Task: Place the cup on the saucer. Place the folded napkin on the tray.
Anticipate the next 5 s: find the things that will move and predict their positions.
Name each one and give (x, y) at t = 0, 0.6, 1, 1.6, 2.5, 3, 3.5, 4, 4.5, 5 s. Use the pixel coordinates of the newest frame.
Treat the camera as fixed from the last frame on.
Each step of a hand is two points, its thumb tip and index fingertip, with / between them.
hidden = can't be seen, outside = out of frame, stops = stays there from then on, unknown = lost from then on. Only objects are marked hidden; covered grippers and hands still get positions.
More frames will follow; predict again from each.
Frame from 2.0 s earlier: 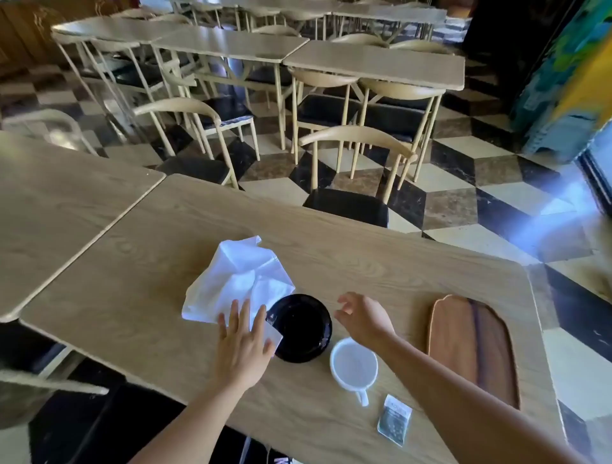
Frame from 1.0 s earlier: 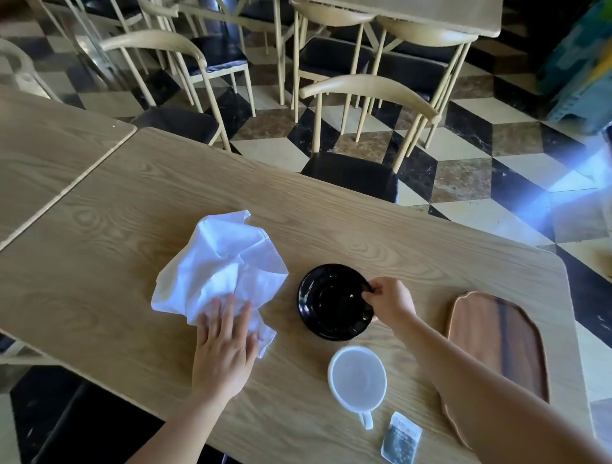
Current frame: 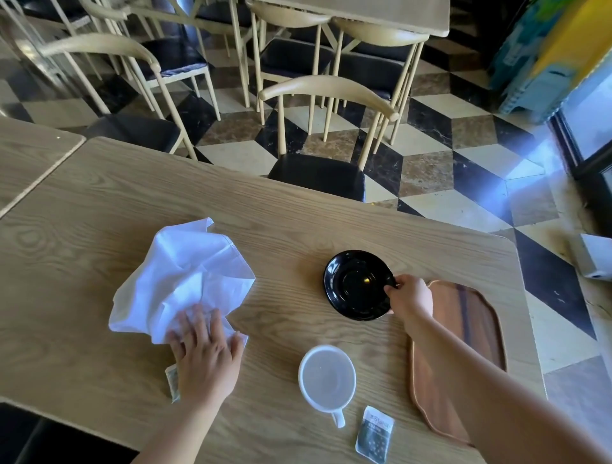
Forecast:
white cup: (327, 380) (327, 380) (326, 377) (328, 366) (366, 278) stops
left hand: (236, 337)/(213, 322) (264, 341)/(245, 313) (263, 343)/(246, 316) (263, 341)/(246, 314) (263, 342)/(245, 314) (263, 343)/(245, 314) (263, 343)/(245, 315) (263, 346)/(246, 318) (134, 326)/(116, 307) (105, 291)/(103, 299)
right hand: (388, 288)/(385, 286) (344, 393)/(357, 383) (327, 421)/(351, 425) (338, 406)/(357, 418) (369, 298)/(378, 315) (357, 298)/(367, 315) (352, 297)/(363, 313) (346, 314)/(352, 320) (223, 301)/(236, 271) (263, 277)/(261, 273)

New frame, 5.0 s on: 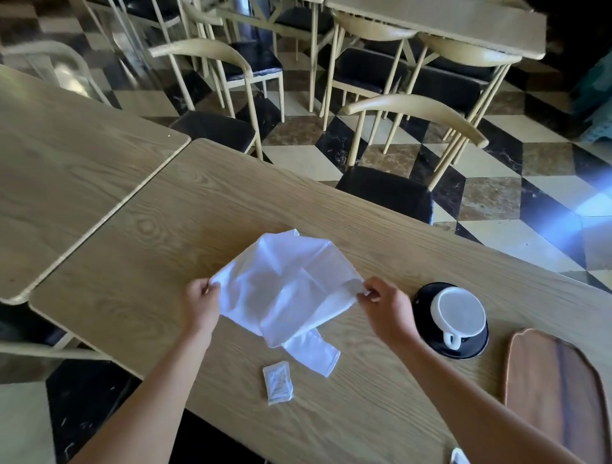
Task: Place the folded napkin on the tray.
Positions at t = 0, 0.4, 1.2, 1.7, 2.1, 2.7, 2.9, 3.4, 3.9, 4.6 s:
white cloth napkin: (286, 290) (297, 300) (293, 290) (302, 300) (302, 304) (308, 298) (310, 299) (304, 295) (301, 295) (300, 302)
left hand: (217, 288)/(217, 296) (236, 247)/(231, 240) (220, 243)/(211, 236) (231, 287)/(214, 272) (231, 297)/(219, 274) (232, 296)/(219, 296) (234, 300)/(223, 308) (214, 271)/(214, 267) (220, 347)/(201, 353) (193, 371)/(194, 361)
right hand: (361, 298)/(361, 294) (421, 330)/(408, 325) (334, 298)/(333, 267) (344, 258)/(344, 236) (355, 238)/(355, 249) (379, 249)/(384, 232) (367, 295)/(371, 274) (393, 377)/(386, 347) (390, 369)/(393, 353) (418, 382)/(403, 365)

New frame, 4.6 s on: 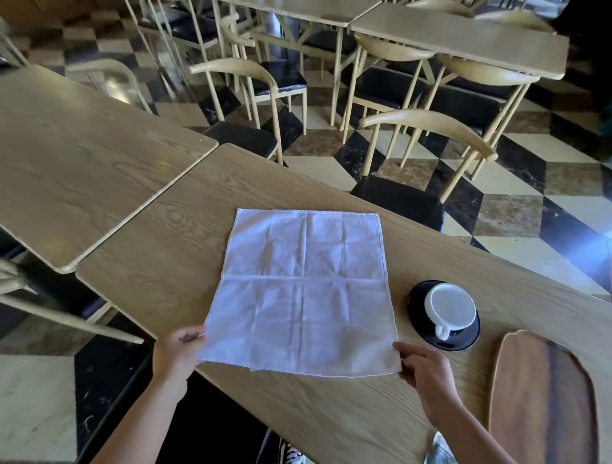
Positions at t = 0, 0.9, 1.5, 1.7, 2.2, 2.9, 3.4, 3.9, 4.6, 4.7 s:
white cloth napkin: (303, 287) (312, 280) (305, 263) (307, 262) (308, 266) (307, 261) (307, 259) (304, 261) (326, 253) (324, 254)
left hand: (205, 338)/(207, 328) (201, 324)/(201, 309) (220, 235)/(221, 226) (230, 227)/(230, 221) (234, 230)/(235, 226) (241, 290)/(224, 283) (236, 280)/(227, 285) (228, 279)/(224, 273) (288, 255)/(291, 251) (297, 260)/(300, 255)
right hand: (407, 367)/(394, 350) (408, 312)/(408, 312) (391, 238)/(393, 245) (385, 230)/(387, 237) (380, 229)/(380, 231) (358, 289)/(367, 273) (361, 283)/(371, 276) (364, 287)/(370, 279) (281, 206)/(287, 223) (277, 210)/(293, 212)

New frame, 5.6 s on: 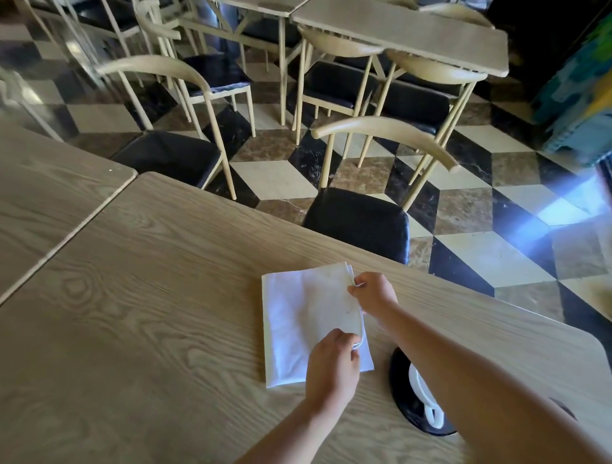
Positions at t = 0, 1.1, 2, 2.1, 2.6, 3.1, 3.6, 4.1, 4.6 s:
white cloth napkin: (314, 323) (313, 325) (302, 359) (304, 363) (304, 385) (306, 378) (305, 378) (306, 372) (305, 372)
left hand: (347, 348)/(357, 344) (296, 327)/(274, 294) (258, 397)/(251, 391) (254, 402)/(251, 388) (232, 439)/(248, 416) (244, 420)/(261, 398) (253, 376)/(248, 390) (253, 358)/(252, 368) (288, 387)/(276, 346)
right hand: (351, 289)/(350, 291) (351, 340)/(365, 329) (348, 396)/(349, 360) (350, 399)/(352, 361) (381, 448)/(357, 418) (363, 403)/(377, 415) (358, 371)/(373, 387) (357, 358)/(365, 363) (322, 380)/(333, 341)

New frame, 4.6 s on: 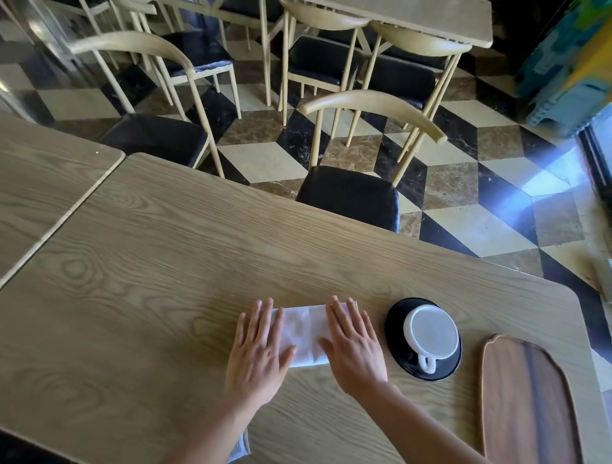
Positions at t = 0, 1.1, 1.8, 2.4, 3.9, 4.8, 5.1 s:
white cloth napkin: (307, 335) (310, 335) (313, 338) (337, 331) (341, 328) (345, 353) (351, 362)
left hand: (292, 347)/(278, 312) (272, 340)/(251, 337) (268, 342)/(266, 357) (322, 318)/(322, 320) (342, 347)/(325, 307) (328, 343)/(328, 341) (342, 346)/(349, 338)
right hand: (323, 339)/(332, 304) (310, 336)/(311, 314) (318, 361)/(313, 361) (367, 355)/(368, 356) (355, 346)/(358, 331) (356, 347)/(375, 307) (369, 361)/(379, 369)

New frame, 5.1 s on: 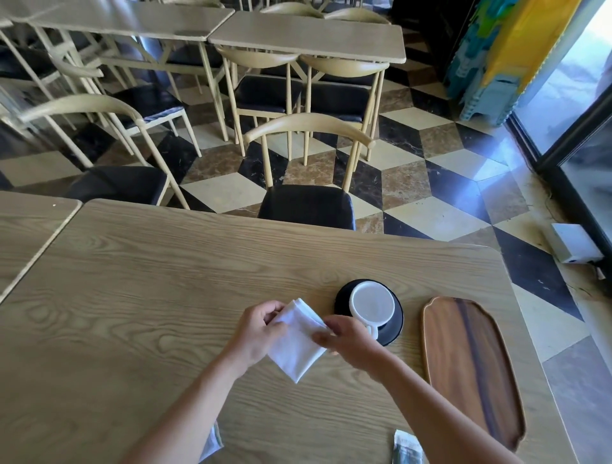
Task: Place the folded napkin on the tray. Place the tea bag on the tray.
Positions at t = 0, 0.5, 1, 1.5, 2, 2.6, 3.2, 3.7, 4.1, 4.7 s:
white cloth napkin: (297, 340) (357, 341) (453, 360) (471, 333) (463, 326) stops
pale tea bag: (211, 442) (211, 442) (211, 442) (211, 442) (211, 442) (211, 442) (211, 442) (211, 442) (211, 442) (271, 412)
dark green tea packet: (408, 448) (408, 448) (408, 448) (408, 448) (408, 448) (408, 448) (408, 448) (408, 448) (408, 448) (377, 435)
left hand: (286, 327)/(293, 320) (352, 375)/(334, 344) (433, 376)/(429, 353) (460, 343)/(454, 326) (455, 350)/(452, 336) (461, 342)/(456, 331) (434, 348)/(437, 328) (367, 393)/(368, 368) (263, 445)/(252, 418) (294, 455)/(285, 416)
right hand: (313, 337)/(324, 342) (379, 348)/(376, 352) (479, 373)/(474, 376) (495, 344)/(497, 335) (484, 340)/(486, 333) (484, 336)/(486, 329) (491, 344)/(491, 332) (431, 401)/(430, 400) (406, 449)/(395, 422) (394, 430)/(384, 414)

